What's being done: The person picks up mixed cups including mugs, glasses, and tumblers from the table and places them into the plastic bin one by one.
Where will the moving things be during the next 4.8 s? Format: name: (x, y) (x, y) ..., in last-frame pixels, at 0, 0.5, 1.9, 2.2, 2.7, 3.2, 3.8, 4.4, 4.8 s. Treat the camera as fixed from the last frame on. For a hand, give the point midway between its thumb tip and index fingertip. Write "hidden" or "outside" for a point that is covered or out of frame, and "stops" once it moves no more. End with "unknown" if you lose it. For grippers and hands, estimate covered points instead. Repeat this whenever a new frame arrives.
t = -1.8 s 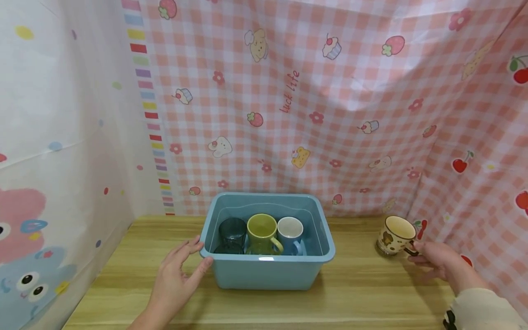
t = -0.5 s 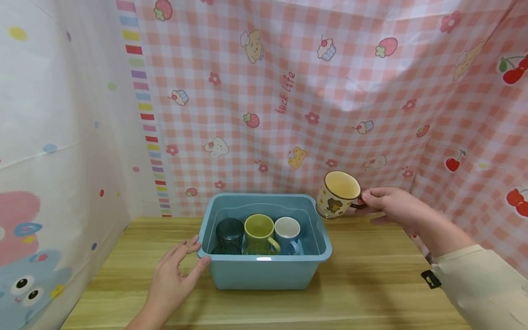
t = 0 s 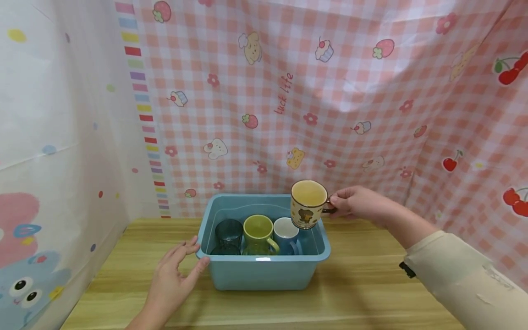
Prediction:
cream mug with bear print and brown handle: (308, 204) (291, 221) (283, 237) (280, 240) (279, 243) (280, 244) (284, 246) stops
right hand: (323, 201) (307, 213) (299, 230) (296, 233) (298, 236) (300, 236) (302, 242) stops

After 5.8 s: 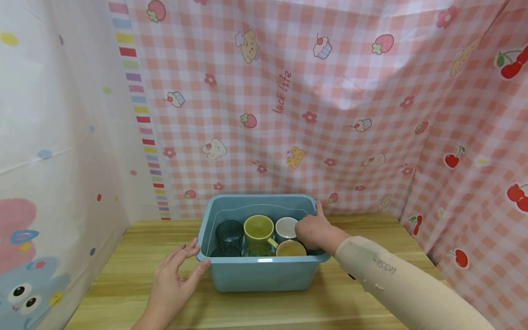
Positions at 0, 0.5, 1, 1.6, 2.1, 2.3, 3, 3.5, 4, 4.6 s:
right hand: (301, 236) (299, 233) (301, 238) (309, 207) (338, 194) (351, 192) (378, 213) (373, 231) (368, 240) (369, 244)

